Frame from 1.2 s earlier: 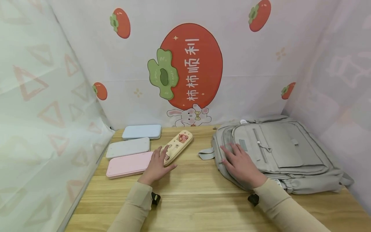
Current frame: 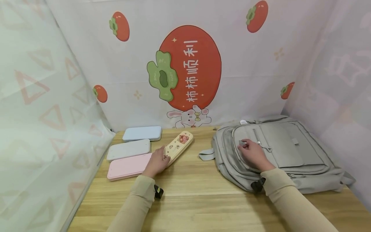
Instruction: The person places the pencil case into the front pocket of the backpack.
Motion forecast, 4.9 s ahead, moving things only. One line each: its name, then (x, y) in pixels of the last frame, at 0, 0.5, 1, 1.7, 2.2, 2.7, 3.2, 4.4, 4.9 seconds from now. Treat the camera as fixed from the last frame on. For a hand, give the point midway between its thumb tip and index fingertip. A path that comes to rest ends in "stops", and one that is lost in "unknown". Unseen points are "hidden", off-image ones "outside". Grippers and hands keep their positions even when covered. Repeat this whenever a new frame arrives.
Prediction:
yellow cartoon pencil case: (176, 147) (176, 147) (178, 148) (183, 148) (179, 148) (176, 149) (177, 147) (194, 152) (206, 155)
gray backpack: (278, 155) (278, 155) (278, 155) (278, 155) (276, 155) (268, 161) (264, 161) (260, 163) (261, 164)
left hand: (166, 152) (165, 153) (169, 153) (170, 153) (164, 153) (158, 153) (155, 150) (172, 151) (183, 153)
right hand: (241, 144) (237, 147) (238, 148) (241, 145) (241, 143) (233, 143) (236, 139) (239, 135) (244, 134)

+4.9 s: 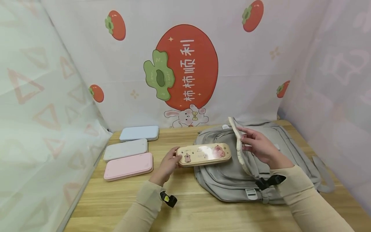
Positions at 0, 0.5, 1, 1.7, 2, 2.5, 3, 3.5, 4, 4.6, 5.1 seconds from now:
yellow cartoon pencil case: (203, 154) (211, 157) (215, 159) (224, 160) (226, 160) (227, 159) (228, 159) (233, 160) (237, 160) stops
left hand: (181, 152) (187, 153) (192, 154) (205, 156) (204, 157) (204, 156) (206, 155) (213, 158) (222, 158) (229, 158) (227, 157)
right hand: (241, 132) (242, 131) (243, 131) (242, 130) (250, 131) (256, 138) (259, 136) (253, 137) stops

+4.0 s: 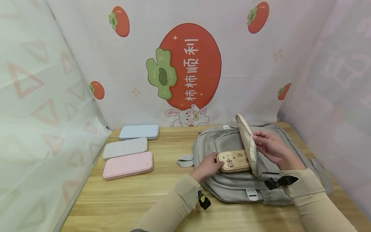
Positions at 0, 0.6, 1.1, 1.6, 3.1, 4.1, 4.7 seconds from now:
left hand: (224, 159) (231, 159) (228, 157) (218, 153) (176, 147) (142, 150) (118, 154)

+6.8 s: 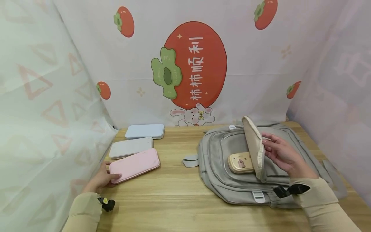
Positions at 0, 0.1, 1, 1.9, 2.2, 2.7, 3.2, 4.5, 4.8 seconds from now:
pink pencil case: (134, 166) (135, 166) (138, 160) (142, 154) (145, 153) (149, 152) (153, 151) (169, 147) (172, 146)
left hand: (114, 170) (114, 170) (114, 167) (120, 160) (123, 158) (126, 156) (131, 154) (147, 148) (149, 147)
right hand: (262, 138) (262, 138) (264, 138) (264, 138) (266, 138) (269, 139) (271, 139) stops

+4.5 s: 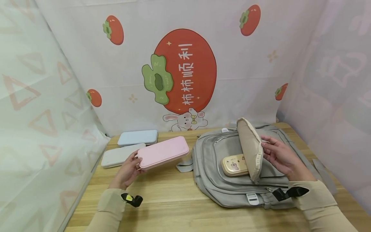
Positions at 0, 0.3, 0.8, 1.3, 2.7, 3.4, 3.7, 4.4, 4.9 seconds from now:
pink pencil case: (163, 152) (165, 151) (170, 150) (174, 149) (194, 149) (204, 147) (208, 147) (216, 147) (217, 147)
left hand: (140, 154) (142, 153) (147, 152) (151, 151) (172, 148) (182, 146) (186, 146) (195, 144) (197, 145)

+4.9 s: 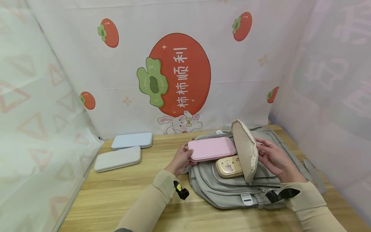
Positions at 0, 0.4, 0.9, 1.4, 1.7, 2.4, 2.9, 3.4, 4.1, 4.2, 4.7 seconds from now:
pink pencil case: (212, 149) (214, 149) (218, 149) (221, 149) (224, 148) stops
left hand: (192, 147) (194, 147) (198, 148) (204, 147) (210, 147) (215, 148) (219, 147) (217, 148) (205, 147) (202, 147) (189, 147)

